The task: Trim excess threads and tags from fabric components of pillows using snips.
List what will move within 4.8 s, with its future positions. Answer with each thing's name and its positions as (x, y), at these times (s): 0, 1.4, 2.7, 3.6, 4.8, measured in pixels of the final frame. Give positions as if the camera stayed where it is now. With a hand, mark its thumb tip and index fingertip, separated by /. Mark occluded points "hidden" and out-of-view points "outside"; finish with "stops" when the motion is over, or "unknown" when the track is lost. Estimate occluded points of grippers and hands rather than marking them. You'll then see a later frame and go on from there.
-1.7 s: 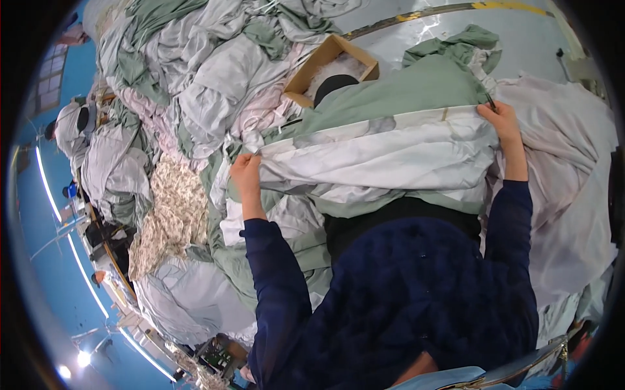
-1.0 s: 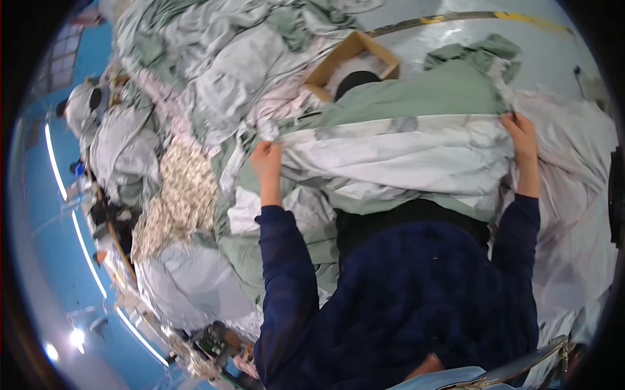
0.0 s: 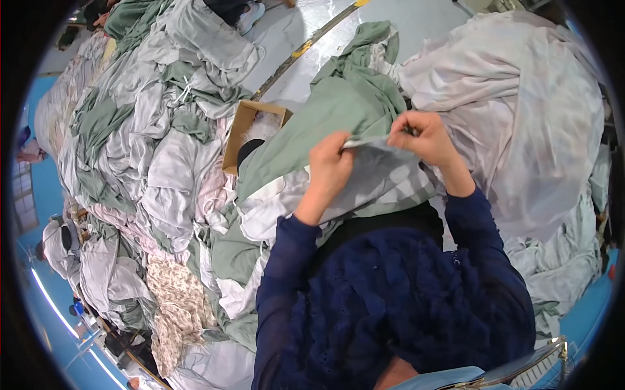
green and white fabric cover: (356, 141) (307, 174) (285, 198) (287, 177) (287, 174)
black thread snips: (410, 130) (395, 117) (403, 130) (302, 192) (291, 197)
left hand: (355, 151)/(351, 141) (194, 269)/(195, 268) (199, 261)/(201, 262) (270, 195)/(282, 199) (276, 201)/(287, 205)
right hand: (395, 140)/(398, 136) (391, 119)/(388, 102) (405, 124)/(392, 114) (302, 199)/(295, 185) (294, 201)/(286, 192)

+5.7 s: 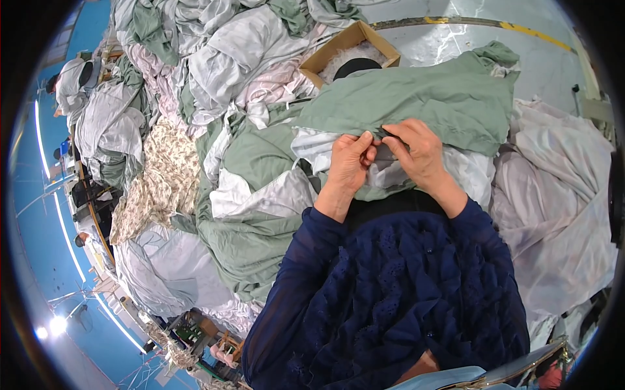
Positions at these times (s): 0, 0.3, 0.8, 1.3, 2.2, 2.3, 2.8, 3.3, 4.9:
green and white fabric cover: (395, 113) (396, 113) (397, 113) (397, 114) (400, 114) (400, 114) (400, 116) (392, 120) (403, 126)
black thread snips: (390, 135) (389, 136) (390, 137) (390, 136) (401, 139) (394, 139) (393, 139) (420, 127) (450, 130)
left hand: (368, 130)/(374, 141) (368, 130)/(374, 141) (368, 132)/(374, 143) (368, 131)/(374, 142) (373, 137)/(377, 144) (374, 137)/(377, 142) (375, 137)/(378, 145) (374, 136)/(379, 142) (369, 115)/(372, 122)
right hand: (388, 140)/(390, 129) (389, 142)/(389, 131) (389, 140)/(390, 132) (390, 140)/(390, 132) (395, 144)/(396, 130) (391, 146)/(394, 132) (391, 146)/(394, 134) (412, 135)/(414, 120) (446, 131)/(448, 125)

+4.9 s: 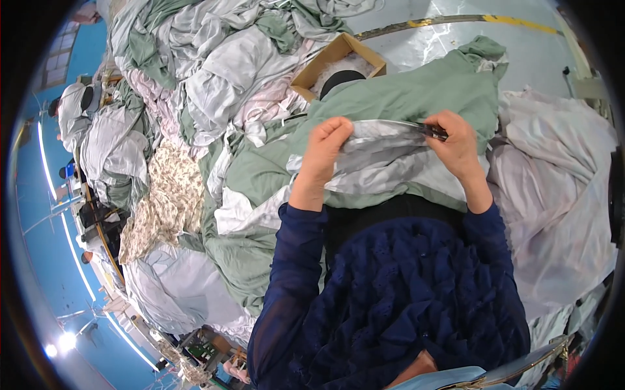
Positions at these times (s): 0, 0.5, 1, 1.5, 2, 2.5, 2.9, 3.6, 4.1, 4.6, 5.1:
green and white fabric cover: (386, 132) (401, 128) (420, 120) (416, 119) (417, 123) (415, 126) (423, 121) (426, 124) (422, 116) (422, 116) (416, 127)
black thread snips: (434, 131) (489, 132) (503, 117) (508, 116) (507, 119) (508, 123) (514, 129) (497, 146) (440, 142) (438, 143) (486, 129)
left hand: (351, 126)/(355, 132) (316, 118)/(321, 118) (316, 116)/(321, 118) (319, 117)/(322, 118) (317, 119)/(319, 121) (328, 120)/(329, 118) (411, 128)/(407, 115) (420, 135)/(418, 134) (418, 132)/(417, 134) (416, 134)/(417, 136) (378, 140)/(378, 136)
right hand: (430, 132)/(431, 125) (485, 131)/(488, 127) (491, 118)/(492, 119) (496, 119)/(496, 115) (494, 122)/(496, 119) (498, 124)/(497, 122) (502, 126)/(502, 128) (484, 136)/(491, 128) (435, 147)/(440, 134) (433, 145)/(437, 136) (479, 132)/(485, 124)

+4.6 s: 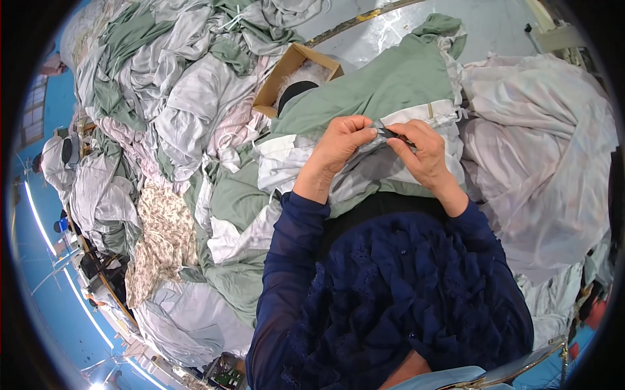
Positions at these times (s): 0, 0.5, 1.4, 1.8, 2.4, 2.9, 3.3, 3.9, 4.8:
green and white fabric cover: (376, 113) (373, 125) (342, 142) (345, 127) (346, 131) (349, 131) (352, 121) (358, 118) (369, 111)
black thread snips: (396, 136) (447, 110) (406, 131) (374, 129) (370, 129) (396, 124) (379, 138) (373, 132) (401, 60)
left hand: (373, 133)/(375, 134) (335, 147)/(335, 144) (257, 194)/(256, 190) (351, 160)/(347, 147) (340, 160)/(341, 147) (343, 161)/(341, 147) (359, 146)/(351, 128) (354, 148)/(353, 130) (352, 105)/(354, 100)
right hand: (392, 140)/(394, 130) (440, 115)/(445, 105) (391, 131)/(390, 122) (364, 138)/(376, 138) (361, 134)/(371, 133) (383, 130)/(385, 132) (368, 140)/(370, 127) (371, 135)/(371, 129) (395, 70)/(384, 57)

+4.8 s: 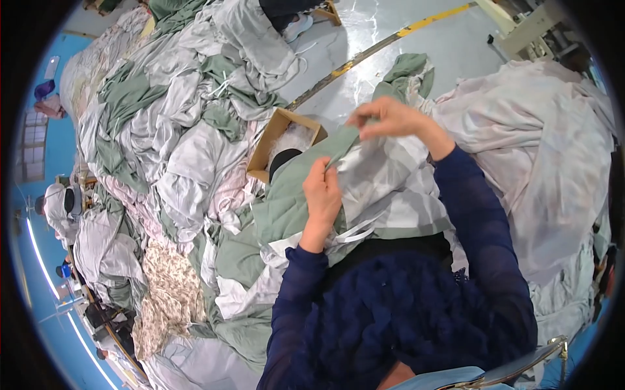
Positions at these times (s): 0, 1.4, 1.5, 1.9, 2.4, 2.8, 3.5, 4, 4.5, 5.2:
green and white fabric cover: (347, 171) (355, 191) (351, 193) (348, 190) (348, 185) (348, 186) (348, 189) (343, 192) (322, 199) (309, 196)
black thread snips: (369, 119) (461, 163) (454, 168) (419, 184) (380, 190) (410, 185) (432, 176) (373, 196) (384, 181) (308, 97)
left hand: (332, 168)/(333, 164) (203, 258)/(202, 256) (210, 260)/(206, 259) (353, 214)/(359, 211) (355, 193)/(363, 194) (363, 190)/(370, 193) (368, 194)/(375, 197) (355, 201)/(361, 202) (360, 201)/(370, 203) (369, 216)/(355, 191)
right hand: (365, 130)/(354, 119) (460, 162)/(461, 157) (455, 170)/(456, 162) (409, 183)/(409, 173) (371, 195)/(373, 190) (396, 186)/(399, 184) (415, 180)/(417, 179) (365, 199)/(366, 196) (372, 186)/(375, 183) (304, 100)/(309, 95)

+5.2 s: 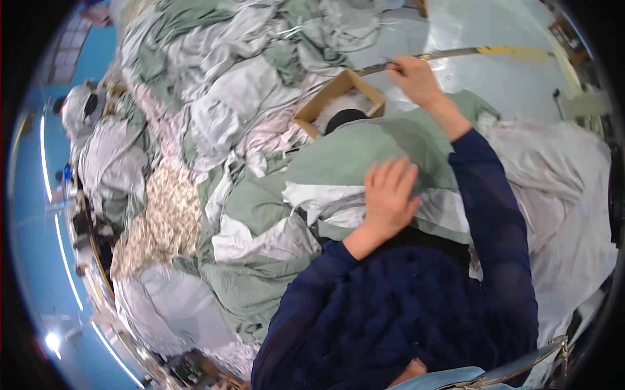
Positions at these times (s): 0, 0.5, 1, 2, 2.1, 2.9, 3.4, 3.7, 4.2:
green and white fabric cover: (371, 161) (429, 151) (426, 143) (184, 307) (178, 302) (261, 249) (273, 238) (263, 239) (263, 239)
black thread snips: (396, 67) (443, 133) (474, 198) (495, 101) (490, 99) (482, 112) (471, 105) (499, 108) (321, 81)
left hand: (419, 202)/(419, 173) (411, 206)/(408, 157) (396, 159)/(404, 123) (145, 318)/(140, 306) (154, 319)/(150, 308) (257, 277)/(256, 275) (278, 243)/(279, 244) (229, 212)/(223, 211) (409, 199)/(409, 201)
right hand: (392, 69)/(397, 66) (382, 122)/(391, 90) (468, 195)/(480, 180) (482, 111)/(478, 100) (474, 106)/(469, 95) (468, 112)/(466, 107) (459, 108)/(456, 103) (482, 105)/(480, 99) (340, 80)/(339, 82)

